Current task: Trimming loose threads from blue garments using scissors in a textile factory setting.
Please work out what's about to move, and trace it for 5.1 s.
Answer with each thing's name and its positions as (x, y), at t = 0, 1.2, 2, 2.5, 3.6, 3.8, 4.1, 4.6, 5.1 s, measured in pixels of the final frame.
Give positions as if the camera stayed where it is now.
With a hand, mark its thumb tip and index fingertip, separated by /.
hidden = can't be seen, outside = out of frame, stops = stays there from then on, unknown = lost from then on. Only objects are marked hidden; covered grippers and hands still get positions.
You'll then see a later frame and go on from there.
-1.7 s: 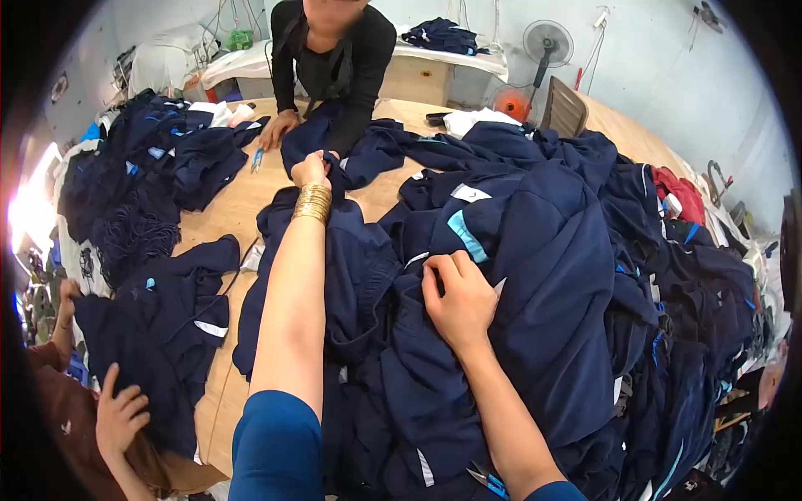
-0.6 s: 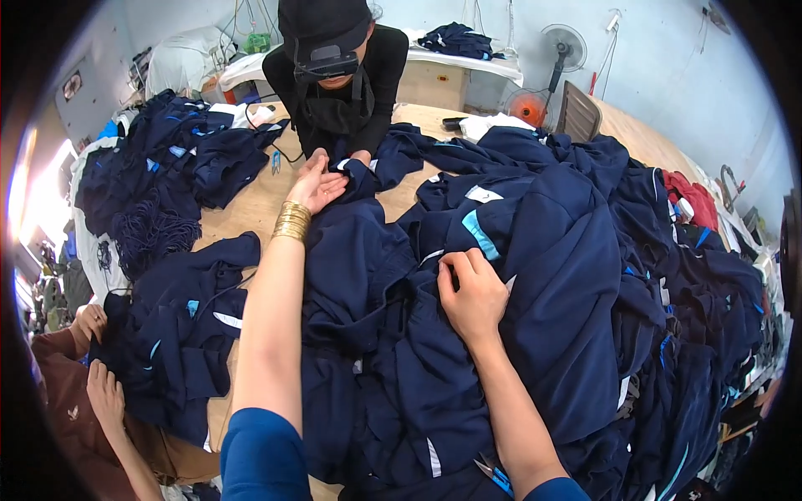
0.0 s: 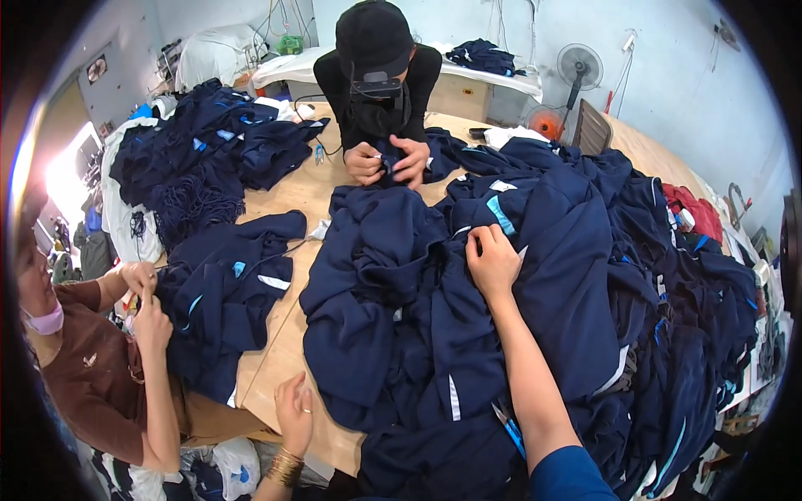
blue thread snips: (509, 428) (509, 428) (509, 428) (509, 428) (509, 428) (509, 428) (538, 420) (593, 459) outside
navy pants with elastic waistband: (439, 461) (439, 461) (439, 461) (439, 461) (439, 461) (439, 461) (439, 461) (439, 461) (480, 461)
right hand: (473, 237)/(476, 237) (471, 253)/(474, 253) (470, 253)/(474, 253) (469, 258)/(472, 253) (535, 440)/(542, 427) (513, 451)/(533, 432) (553, 446)/(556, 441) (598, 478)/(597, 453) outside/(518, 498)

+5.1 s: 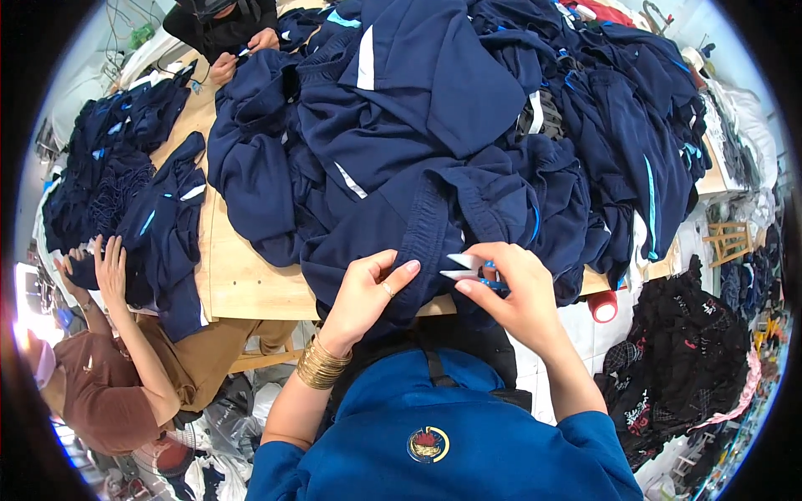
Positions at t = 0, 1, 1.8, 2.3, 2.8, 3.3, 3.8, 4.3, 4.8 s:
blue thread snips: (479, 274) (461, 273) (464, 284) (466, 286) (467, 285) (469, 287) (467, 285) (468, 272) (432, 128)
navy pants with elastic waistband: (420, 238) (415, 237) (406, 241) (405, 242) (408, 242) (406, 242) (400, 245) (373, 260) (373, 260)
left hand: (417, 264)/(396, 284) (425, 269)/(396, 289) (424, 271)/(418, 277) (425, 272)/(416, 282) (424, 271)/(418, 280) (421, 269)/(414, 275) (413, 269)/(409, 267) (370, 259)/(374, 253) (221, 59)/(202, 62)
right hand: (463, 286)/(476, 258) (460, 288)/(473, 264) (457, 290)/(466, 266) (458, 289)/(468, 266) (459, 287)/(469, 266) (460, 285)/(470, 263) (461, 281)/(472, 261) (467, 268)/(476, 248) (438, 138)/(447, 127)

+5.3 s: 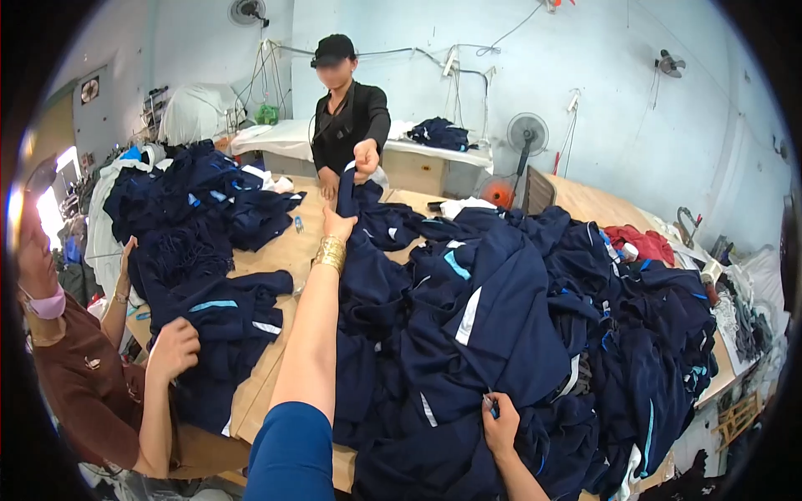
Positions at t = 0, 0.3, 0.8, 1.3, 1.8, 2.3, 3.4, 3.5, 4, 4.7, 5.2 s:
blue thread snips: (493, 406) (496, 404) (541, 403) (455, 472) (397, 480) (378, 467) (458, 493) (451, 495) (437, 492) (434, 500) (407, 494)
navy track pants with white stripe: (370, 294) (367, 299) (382, 362) (353, 378) (343, 376) (351, 367) (360, 401) (361, 402) (353, 399) stops
left hand: (350, 215)/(328, 202) (332, 174)/(329, 173) (321, 359)/(334, 353) (311, 443)/(323, 433) (312, 439)/(314, 426) (325, 441)/(333, 432) (371, 486)/(360, 456) (373, 484)/(358, 454) (366, 479)/(351, 451) (365, 477)/(361, 459) (360, 478)/(361, 467)
right hand: (485, 403)/(489, 397) (490, 402)/(493, 397) (517, 396)/(514, 393) (436, 464)/(436, 457) (394, 480)/(388, 457) (386, 468)/(380, 452) (449, 484)/(439, 471) (445, 486)/(434, 472) (443, 488)/(427, 474) (405, 492)/(405, 482) (389, 489)/(389, 479)

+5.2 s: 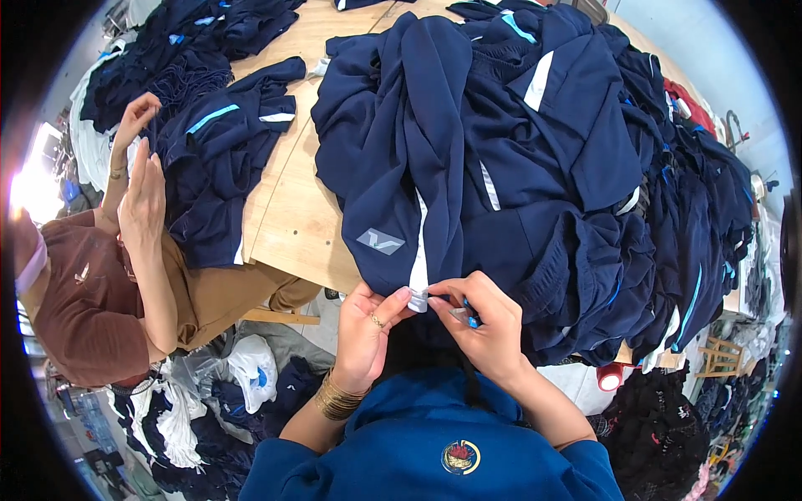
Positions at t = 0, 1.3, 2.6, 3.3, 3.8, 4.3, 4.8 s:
blue thread snips: (466, 312) (451, 301) (481, 305) (456, 322) (456, 325) (457, 321) (456, 315)
left hand: (402, 290)/(402, 274) (402, 287)/(403, 270) (395, 279)/(403, 262) (402, 292)/(398, 264) (416, 303)/(400, 268) unknown
right hand: (441, 305)/(443, 289) (433, 302)/(440, 282) (447, 307)/(451, 296) (444, 325)/(432, 347) (445, 327)/(433, 353) (445, 324)/(432, 351) (439, 323)/(446, 324)

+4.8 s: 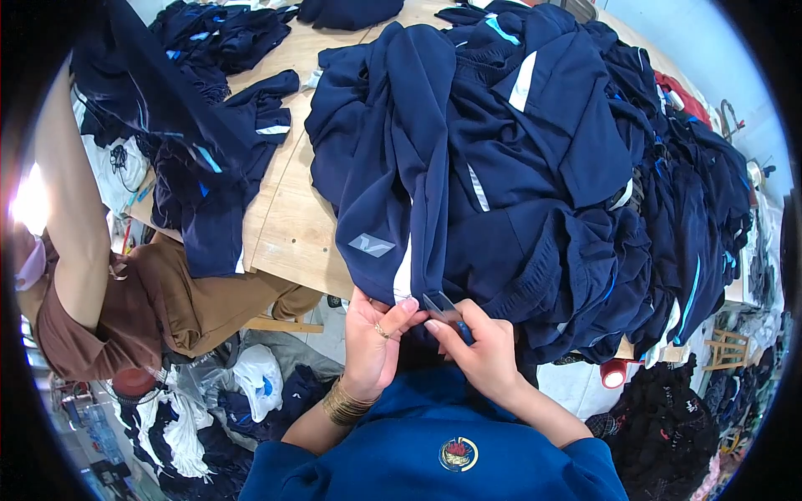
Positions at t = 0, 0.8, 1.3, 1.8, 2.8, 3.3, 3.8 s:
blue thread snips: (449, 314) (450, 313) (447, 314) (448, 312) (425, 307) (436, 295) (449, 281)
navy track pants with white stripe: (387, 163) (387, 165) (388, 165) (389, 164) (415, 143) (408, 136) (402, 130)
left hand: (410, 301)/(392, 268) (421, 304)/(399, 266) (422, 306)/(394, 266) (422, 306)/(392, 264) (405, 301)/(382, 284) (521, 280)/(522, 282) (387, 252)/(396, 256)
right hand: (432, 323)/(440, 324) (438, 322)/(453, 322) (436, 326)/(456, 329) (437, 327)/(453, 327) (422, 323)/(436, 316) (429, 277)/(436, 276) (453, 304)/(451, 314)

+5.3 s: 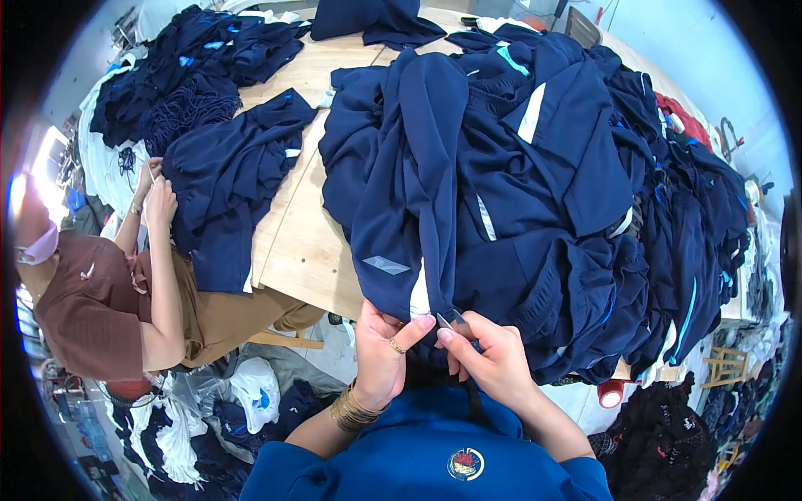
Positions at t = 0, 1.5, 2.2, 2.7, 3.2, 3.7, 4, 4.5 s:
blue thread snips: (456, 328) (453, 328) (495, 322) (483, 334) (500, 331) (468, 344) (467, 341) (466, 335)
navy track pants with white stripe: (401, 175) (374, 161) (397, 174) (405, 179) stops
left hand: (430, 318)/(400, 276) (439, 294)/(423, 273) (431, 307)/(403, 269) (443, 316)/(413, 272) stops
right hand: (443, 336)/(446, 345) (455, 290)/(453, 314) (458, 312)/(460, 300) (462, 309)/(463, 304) (479, 335)/(480, 324) (453, 339)/(443, 352) (451, 338)/(441, 346) (450, 334)/(441, 339)

